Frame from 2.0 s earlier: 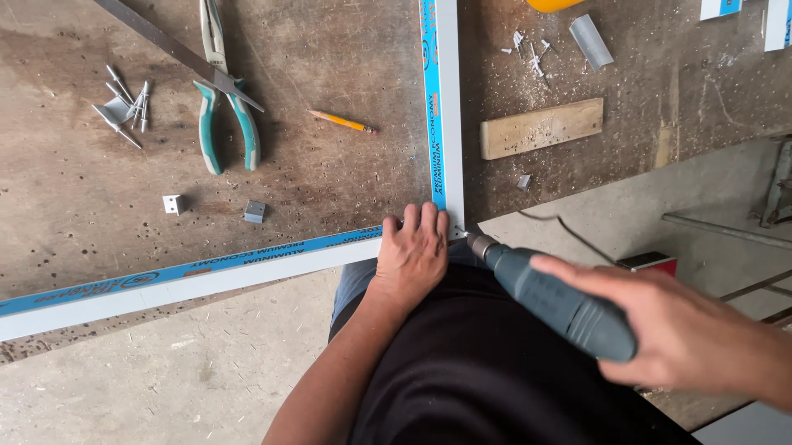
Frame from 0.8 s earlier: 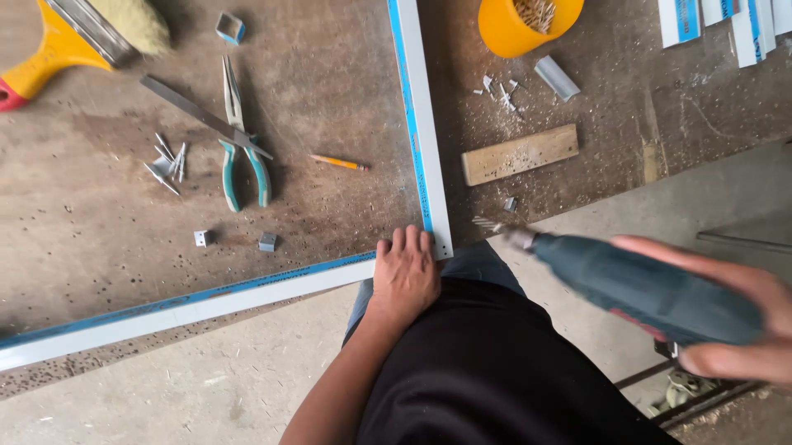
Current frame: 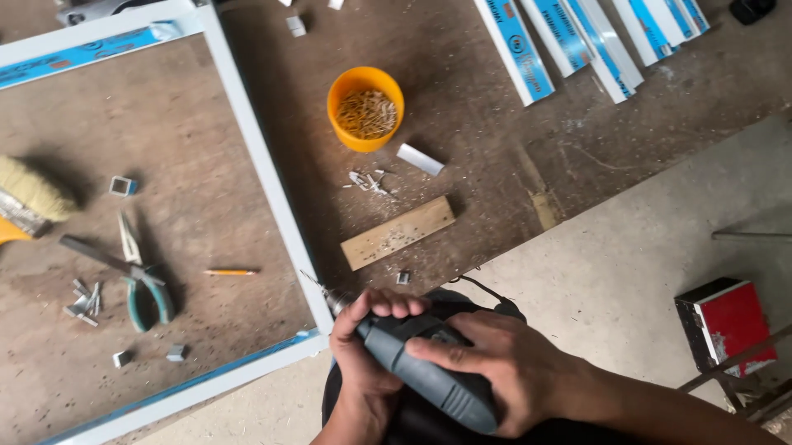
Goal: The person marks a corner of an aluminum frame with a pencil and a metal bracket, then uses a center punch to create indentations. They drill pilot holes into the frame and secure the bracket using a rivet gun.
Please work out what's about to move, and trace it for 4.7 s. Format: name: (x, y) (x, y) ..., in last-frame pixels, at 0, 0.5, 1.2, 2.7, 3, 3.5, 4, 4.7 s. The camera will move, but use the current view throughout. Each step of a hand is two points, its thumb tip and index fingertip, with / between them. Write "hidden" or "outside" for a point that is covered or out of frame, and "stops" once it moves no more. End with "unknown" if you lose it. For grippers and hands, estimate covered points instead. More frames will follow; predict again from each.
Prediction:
teal electric drill: (418, 365) (525, 278) (489, 197) hidden hidden hidden hidden hidden
green-handled rivet gun: (118, 7) (118, 7) hidden (35, 17) outside outside outside outside
aluminum blind rivet: hidden hidden hidden hidden hidden hidden (86, 287) outside
left hand: (366, 301)/(381, 317) (401, 282)/(420, 263) (174, 393)/(156, 362) outside outside outside/(3, 347) outside outside
right hand: (455, 441)/(415, 347) (524, 344)/(508, 263) (519, 230)/(529, 165) (158, 19)/outside (135, 0)/outside (25, 312)/outside (96, 283)/(74, 279) (57, 282)/(55, 285)

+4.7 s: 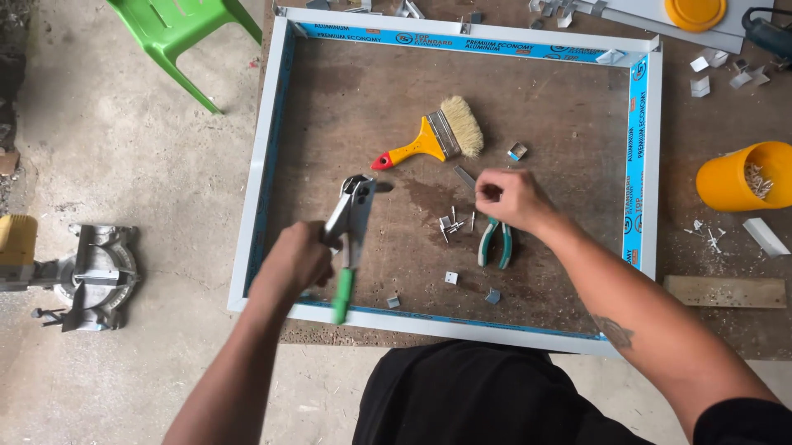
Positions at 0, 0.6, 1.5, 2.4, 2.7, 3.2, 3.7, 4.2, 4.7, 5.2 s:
green-handled rivet gun: (348, 241) (424, 328) (451, 296) (606, 312) (605, 339) (588, 368) (565, 387) outside outside (748, 418)
small metal angle bracket: (706, 335) (706, 335) (706, 335) (706, 335) (700, 334) (675, 349) (664, 349) (653, 349) stops
aluminum blind rivet: (449, 224) (443, 248) (427, 239) (605, 220) (584, 254) (562, 280) (563, 296) outside (742, 342) (668, 353)
rectangular aluminum frame with blue tape: (641, 260) (641, 260) (641, 260) (641, 260) (641, 260) (641, 260) (641, 260) (641, 260) (715, 318) (705, 305)
left hand: (329, 255)/(336, 259) (394, 345)/(387, 354) (439, 313)/(442, 316) (595, 329)/(602, 275) (598, 355)/(590, 304) (582, 386)/(571, 331) (583, 419)/(557, 354) outside (635, 369)/(642, 342) (637, 354)/(637, 345)
right hand: (476, 199)/(481, 201) (453, 242)/(447, 246) (481, 355)/(485, 356) (730, 307)/(725, 293) (695, 348)/(701, 324) (670, 355)/(674, 342) (692, 434)/(693, 370) outside/(776, 387) outside/(774, 392) outside/(726, 417)

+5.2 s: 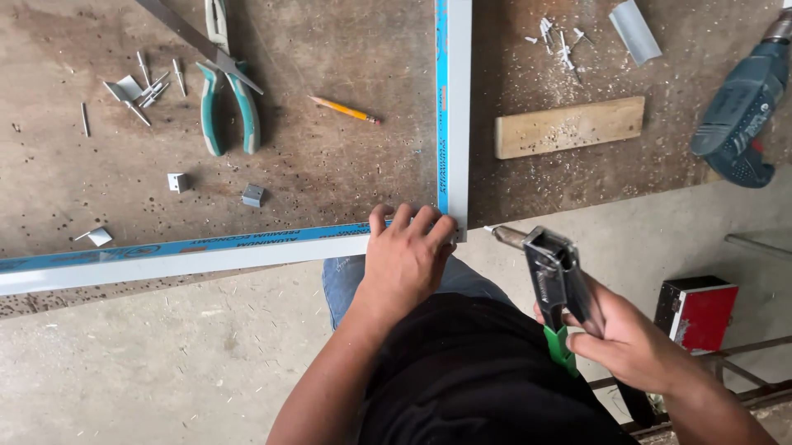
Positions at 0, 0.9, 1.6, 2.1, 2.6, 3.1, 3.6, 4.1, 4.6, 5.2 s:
green-handled rivet gun: (559, 294) (532, 301) (531, 298) (523, 291) (530, 288) (530, 288) (588, 279) (539, 292) stops
aluminum blind rivet: (489, 229) (463, 242) (465, 240) hidden hidden hidden (521, 200) (470, 241) hidden hidden
right hand: (565, 337)/(537, 297) (539, 334)/(514, 310) (539, 335)/(516, 312) (534, 331)/(517, 307) (534, 327)/(520, 306) (544, 330)/(513, 279) (590, 321)/(568, 270) (555, 339)/(527, 299) (560, 340)/(533, 306) (558, 340)/(529, 308)

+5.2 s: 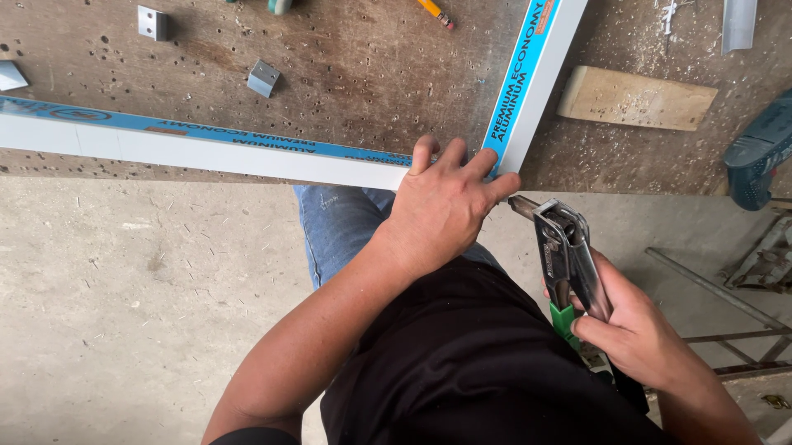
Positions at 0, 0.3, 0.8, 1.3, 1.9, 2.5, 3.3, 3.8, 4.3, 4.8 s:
green-handled rivet gun: (570, 268) (571, 268) (583, 266) (573, 261) (566, 254) (564, 254) (564, 251) (564, 244) (564, 243) (564, 237)
right hand: (577, 321)/(553, 284) (575, 321)/(551, 282) (571, 313)/(557, 274) (583, 316)/(549, 275) (560, 300)/(544, 268) (578, 315)/(548, 274) (530, 256)/(567, 278) (528, 248)/(545, 270) (529, 243)/(550, 268) (530, 252)/(563, 268)

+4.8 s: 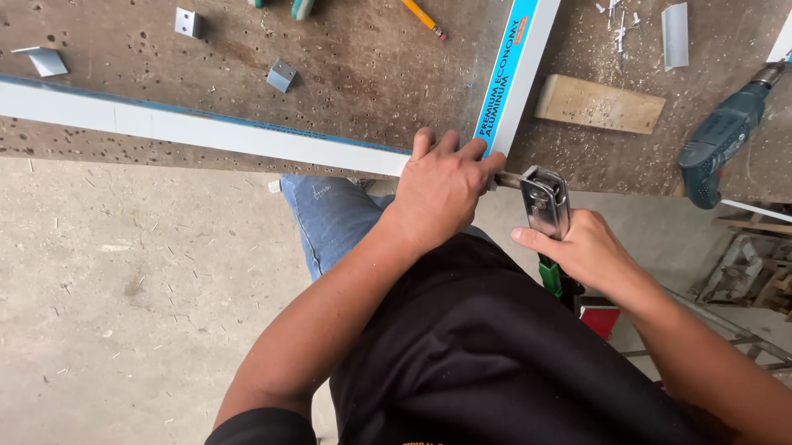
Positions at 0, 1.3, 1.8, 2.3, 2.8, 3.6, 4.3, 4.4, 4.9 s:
green-handled rivet gun: (548, 222) (529, 224) (535, 222) (534, 224) (532, 222) (531, 233) (533, 239) (532, 239) (530, 225)
small metal angle bracket: (491, 185) hidden hidden hidden hidden hidden hidden hidden (475, 177)
rectangular aluminum frame with blue tape: (497, 124) (484, 118) stops
left hand: (480, 179)/(489, 172) (468, 169)/(480, 167) (466, 170)/(482, 166) (461, 188)/(485, 161) (468, 174)/(479, 167) (460, 175)/(478, 167) (456, 174)/(476, 167) (459, 171)/(478, 167) (452, 166)/(475, 156)
right hand: (520, 237)/(549, 252) (515, 249)/(533, 245) (513, 230)/(531, 244) (507, 229)/(521, 246) (505, 228)/(520, 246) (543, 265)/(543, 256) (550, 270)/(546, 251) (544, 271)/(526, 242) (505, 239)/(533, 251)

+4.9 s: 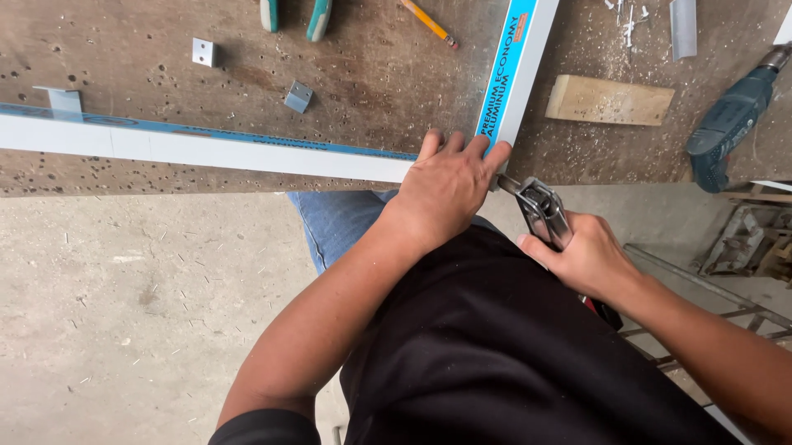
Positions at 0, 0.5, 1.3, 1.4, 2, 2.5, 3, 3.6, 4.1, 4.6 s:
green-handled rivet gun: (548, 226) (545, 219) (624, 182) (593, 151) (637, 54) (648, 70) stops
rectangular aluminum frame with blue tape: (501, 121) (498, 122) (505, 120) (510, 123) (511, 116) (517, 126) (504, 122) (503, 126) stops
left hand: (470, 174)/(493, 163) (473, 172)/(482, 163) (468, 186)/(482, 160) (473, 182)/(484, 159) (481, 184)/(500, 163) (480, 179)/(504, 165) (466, 179)/(476, 160) (469, 183)/(478, 166) stops
right hand: (523, 241)/(551, 250) (521, 234)/(549, 247) (592, 178)/(601, 200) (571, 169)/(594, 177) (606, 89)/(644, 82) (673, 87)/(710, 47) (487, 201)/(503, 175) (487, 184)/(499, 176) (487, 183)/(500, 176) (549, 172)/(565, 148)

